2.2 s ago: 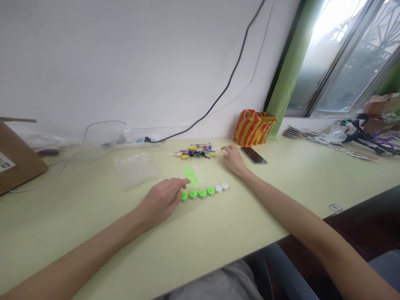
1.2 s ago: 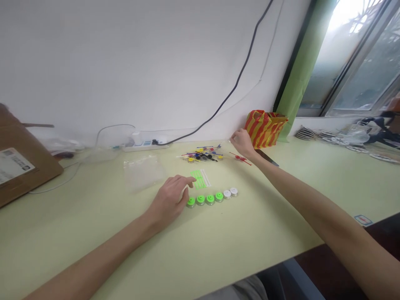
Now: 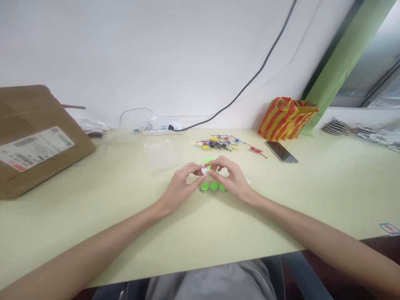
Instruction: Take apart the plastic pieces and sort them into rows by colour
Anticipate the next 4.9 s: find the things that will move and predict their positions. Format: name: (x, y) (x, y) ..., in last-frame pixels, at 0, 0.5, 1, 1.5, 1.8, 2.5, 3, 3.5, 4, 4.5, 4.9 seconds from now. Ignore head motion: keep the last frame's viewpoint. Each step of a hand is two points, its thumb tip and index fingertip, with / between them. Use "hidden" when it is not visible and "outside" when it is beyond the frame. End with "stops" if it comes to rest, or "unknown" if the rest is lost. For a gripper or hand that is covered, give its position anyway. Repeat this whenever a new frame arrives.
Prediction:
white round plastic cap: (204, 171) (207, 176) (200, 170) (201, 170) (198, 165) (204, 175) stops
white plastic stick: (208, 168) (208, 167) (225, 163) stops
left hand: (206, 175)/(208, 176) (210, 177)/(209, 179) (201, 171)/(202, 173) (200, 172)/(199, 171) (198, 168)/(197, 168) (204, 178)/(204, 174) stops
right hand: (207, 172)/(205, 169) (207, 179)/(209, 178) (221, 168)/(224, 169) (230, 164)/(228, 167) (231, 161)/(226, 163) (223, 163)/(222, 165) (224, 162)/(222, 163) (224, 162)/(223, 165) (223, 163)/(223, 165) stops

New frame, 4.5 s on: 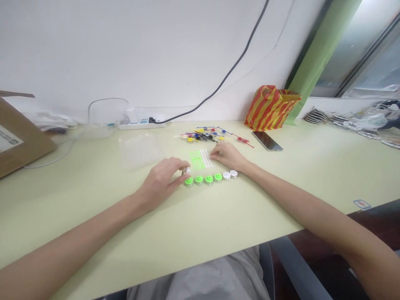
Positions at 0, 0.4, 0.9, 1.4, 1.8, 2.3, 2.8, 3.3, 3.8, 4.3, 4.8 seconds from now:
white round plastic cap: (188, 170) (188, 170) (188, 171) (188, 171) (187, 170) (191, 175) (198, 171) (244, 171) stops
left hand: (188, 174)/(189, 170) (188, 174)/(189, 170) (188, 174)/(189, 169) (188, 174)/(189, 169) (189, 175)/(188, 169) (192, 181)/(187, 175) (189, 177)/(192, 168) (183, 174)/(191, 169) stops
right hand: (209, 157)/(211, 159) (208, 159)/(210, 158) (208, 158)/(210, 159) (208, 159)/(209, 158) (209, 151)/(210, 154) (190, 176)/(193, 179) (203, 169)/(205, 171) (246, 173)/(250, 171) (236, 169)/(235, 170) (236, 173)/(238, 167) (236, 173)/(237, 168)

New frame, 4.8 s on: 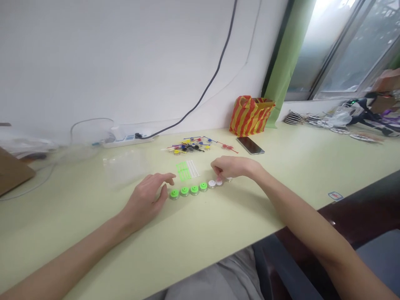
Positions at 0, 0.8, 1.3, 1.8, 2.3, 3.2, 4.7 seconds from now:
white round plastic cap: hidden hidden hidden hidden hidden (163, 150) (155, 137)
white plastic stick: hidden hidden hidden hidden hidden (160, 150) (153, 136)
right hand: (221, 181)/(222, 176) (231, 180)/(231, 176) (229, 180)/(227, 178) (228, 182)/(228, 179) (228, 181)/(226, 177) (216, 139)/(210, 135) (165, 135)/(166, 137)

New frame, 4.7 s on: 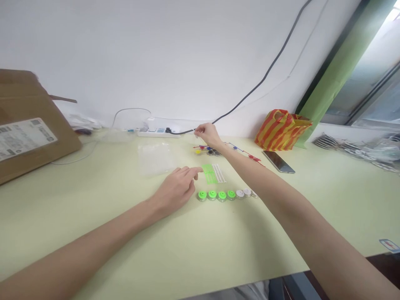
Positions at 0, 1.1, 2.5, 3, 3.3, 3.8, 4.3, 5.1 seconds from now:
white round plastic cap: (197, 133) (216, 182) (220, 199) (221, 203) (217, 205) (211, 184) (211, 179) (209, 174)
white plastic stick: (195, 132) (218, 176) (223, 198) (225, 204) (237, 202) (239, 163) (239, 171) (239, 168)
left hand: (192, 180)/(203, 174) (207, 186)/(204, 184) (215, 199)/(215, 202) (216, 201)/(217, 207) (212, 201)/(206, 210) (201, 184)/(211, 179) (197, 177)/(205, 169) (190, 179)/(200, 184)
right hand: (196, 133)/(196, 134) (209, 179)/(213, 182) (214, 194)/(216, 194) (217, 200)/(218, 198) (228, 192)/(227, 188) (237, 164)/(233, 166) (237, 166)/(231, 167) (240, 167)/(238, 170)

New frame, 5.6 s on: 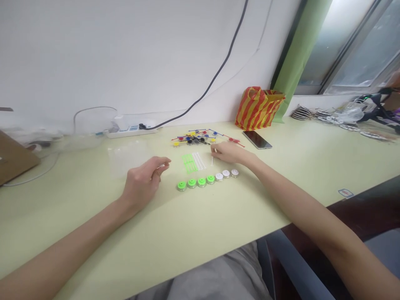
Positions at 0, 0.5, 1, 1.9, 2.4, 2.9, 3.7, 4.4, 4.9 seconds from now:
white round plastic cap: (166, 165) (163, 166) (167, 167) (167, 167) (167, 167) (171, 175) (213, 148) (239, 163) (242, 170)
white plastic stick: (212, 158) (209, 160) (208, 161) (205, 160) stops
left hand: (163, 166)/(169, 166) (166, 166)/(170, 163) (169, 168)/(172, 164) (170, 168)/(172, 164) (171, 167)/(172, 164) (178, 178)/(171, 171) (178, 180)/(181, 166) stops
right hand: (213, 155)/(216, 157) (209, 156)/(211, 158) (207, 156)/(208, 159) (205, 157)/(206, 159) (206, 156)/(206, 158) (178, 173)/(179, 180) (214, 156)/(216, 157) (244, 168)/(245, 166) (245, 170)/(248, 169)

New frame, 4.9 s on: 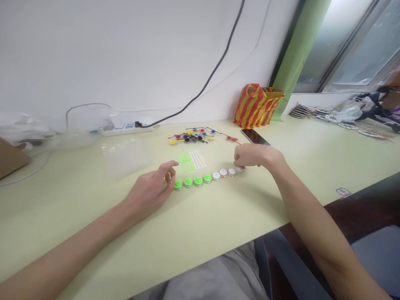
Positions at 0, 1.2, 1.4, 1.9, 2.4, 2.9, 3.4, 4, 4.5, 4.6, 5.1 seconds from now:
white round plastic cap: (232, 172) (231, 172) hidden hidden hidden hidden hidden (222, 173) (222, 173) (222, 173) hidden
white round plastic cap: (239, 169) (238, 171) hidden hidden hidden hidden hidden (228, 170) stops
blue plastic cap with stick: (213, 132) (213, 132) (213, 132) (213, 132) (213, 132) (213, 132) (213, 132) (213, 132) (212, 128) (214, 125) (169, 173)
left hand: (172, 179)/(178, 166) (200, 191)/(216, 174) (216, 191)/(230, 172) (232, 186)/(245, 171) (229, 186)/(241, 173) (225, 188)/(236, 172) (224, 189)/(237, 172) (185, 186)/(202, 174) (170, 178)/(183, 166) (170, 178)/(182, 165) (179, 179)/(179, 162)
right hand: (243, 169)/(245, 168) (233, 174)/(219, 156) (232, 169)/(221, 148) (240, 147)/(229, 137) (231, 150)/(222, 141) (227, 148)/(217, 142) (228, 147)/(220, 143) (220, 134)/(216, 131) (214, 129)/(215, 129) (216, 125)/(216, 125) (171, 172)/(179, 165)

